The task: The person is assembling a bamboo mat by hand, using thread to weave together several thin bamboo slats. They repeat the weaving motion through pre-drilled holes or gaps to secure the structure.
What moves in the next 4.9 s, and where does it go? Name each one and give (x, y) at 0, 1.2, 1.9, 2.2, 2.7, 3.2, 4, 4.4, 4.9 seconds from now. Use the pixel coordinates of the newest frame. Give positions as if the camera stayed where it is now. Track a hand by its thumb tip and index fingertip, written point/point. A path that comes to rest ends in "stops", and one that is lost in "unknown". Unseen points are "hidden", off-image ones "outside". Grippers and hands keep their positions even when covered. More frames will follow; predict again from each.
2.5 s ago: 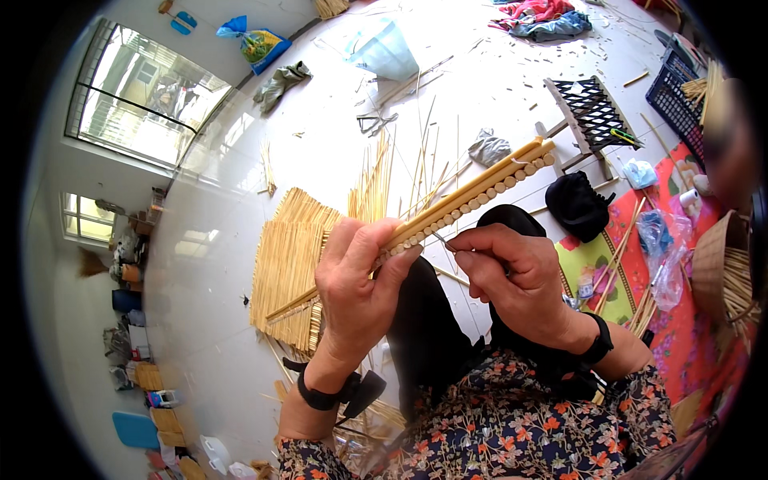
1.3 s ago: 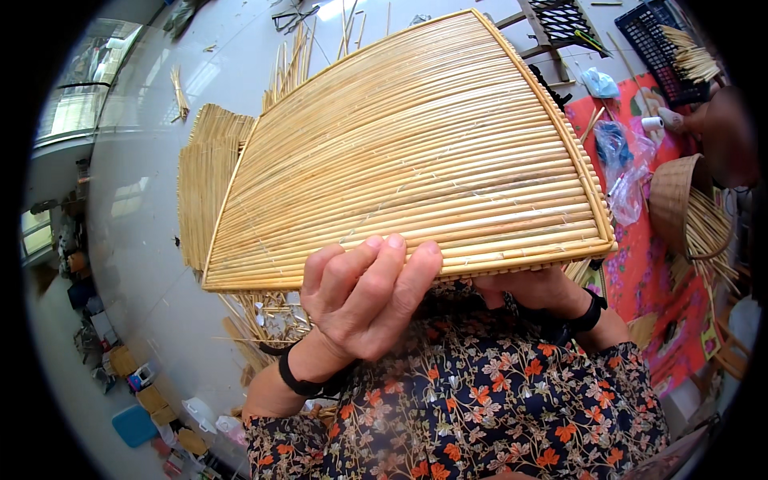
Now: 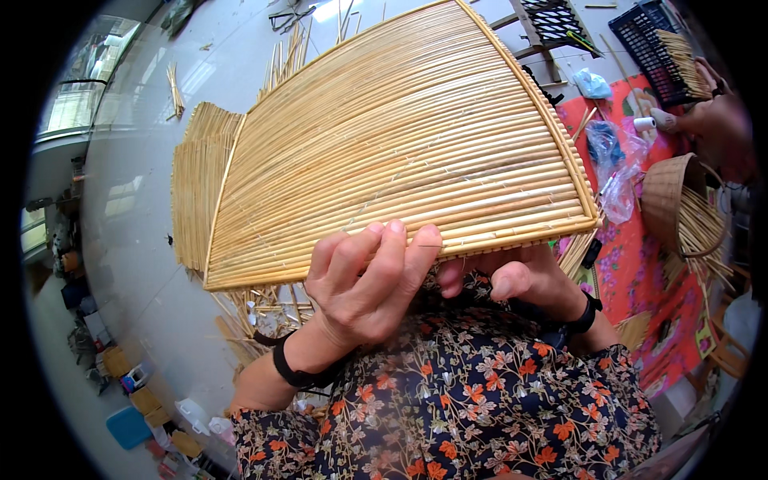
framed bamboo slat mat: (390, 162) (318, 170) (341, 181) (352, 184) (352, 188) (339, 190) (334, 190) (329, 188) (325, 189)
needle with white thread: hidden (406, 263) (405, 189) (404, 164) (395, 156) (430, 203) (430, 192) (435, 210) (435, 207)
left hand: (408, 260)/(426, 228) (428, 253)/(432, 236) (419, 257)/(433, 244) (411, 259)/(426, 246) (409, 263)/(424, 248) (398, 258)/(399, 258) (403, 257)/(400, 257) (405, 258)/(398, 253) (402, 258)/(399, 249)
right hand: (479, 286)/(443, 225) (409, 262)/(416, 246) (379, 124)/(359, 106) (459, 237)/(424, 228) (394, 134)/(382, 116) (490, 241)/(468, 226) (521, 218)/(511, 209) (484, 280)/(482, 277) (482, 282)/(474, 283)

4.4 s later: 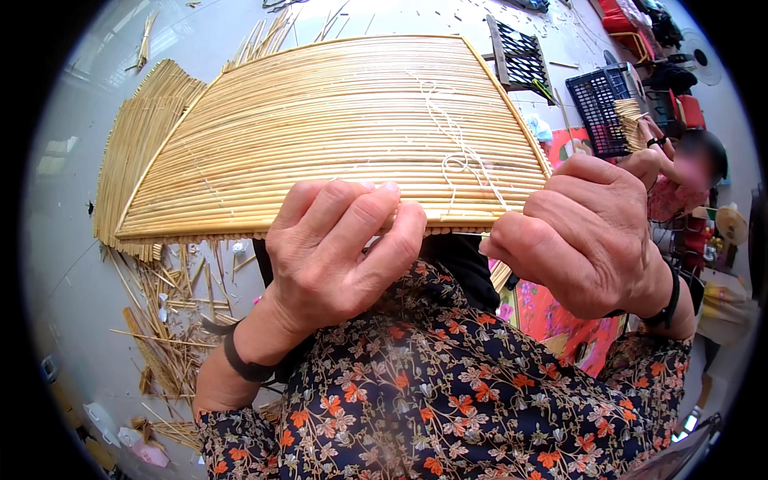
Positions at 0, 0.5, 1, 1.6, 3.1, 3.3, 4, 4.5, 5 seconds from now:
framed bamboo slat mat: (342, 134) (337, 134) (334, 133) (326, 134) (282, 134) (281, 136) (334, 174) (333, 175) (324, 167)
needle with white thread: (468, 168) (469, 164) (466, 163) (447, 144) (455, 165) (451, 162) (438, 150) (444, 176) (431, 165)
left hand: (401, 226)/(409, 213) (399, 225)/(411, 208) (399, 227)/(414, 208) (409, 216)/(416, 204) (430, 186)/(396, 156) (418, 186)/(390, 166) (383, 204)/(378, 182) (387, 203)/(379, 178) (396, 203)/(381, 179)
right hand: (500, 241)/(515, 227) (502, 240)/(504, 235) (495, 239)/(496, 234) (476, 221)/(493, 206) (481, 154)/(478, 149) (481, 162)/(481, 153) (484, 165)/(484, 163) (471, 191)/(472, 186) (467, 175)/(468, 166)

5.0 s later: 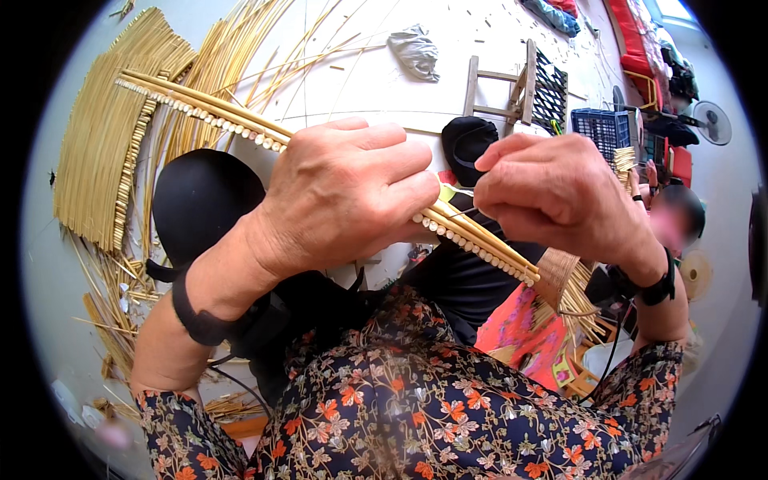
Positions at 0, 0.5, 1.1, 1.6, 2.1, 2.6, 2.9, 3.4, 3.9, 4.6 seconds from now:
framed bamboo slat mat: (336, 170) (319, 158) (300, 140) (299, 130) (281, 94) (511, 134) (502, 170) (513, 155) (507, 163) (453, 174)
needle with white thread: (461, 190) (452, 181) (448, 199) (462, 189) (451, 174) (436, 151) (429, 166) (397, 152) (337, 219) hidden
left hand: (410, 221)/(405, 196) (418, 222)/(405, 198) (421, 210)/(412, 185) (413, 197)/(417, 166) (422, 155)/(407, 126) (466, 208)/(496, 199) (470, 228)/(506, 216) (459, 224)/(478, 216) (438, 236)/(464, 231) (436, 248)/(455, 240)
right hand: (495, 206)/(502, 200) (492, 199)/(485, 195) (465, 203)/(470, 201) (450, 237)/(457, 168) (476, 196)/(471, 147) (474, 254)/(488, 212) (459, 253)/(457, 229) (533, 227)/(526, 209) (504, 213)/(500, 217) (497, 231)/(467, 205)

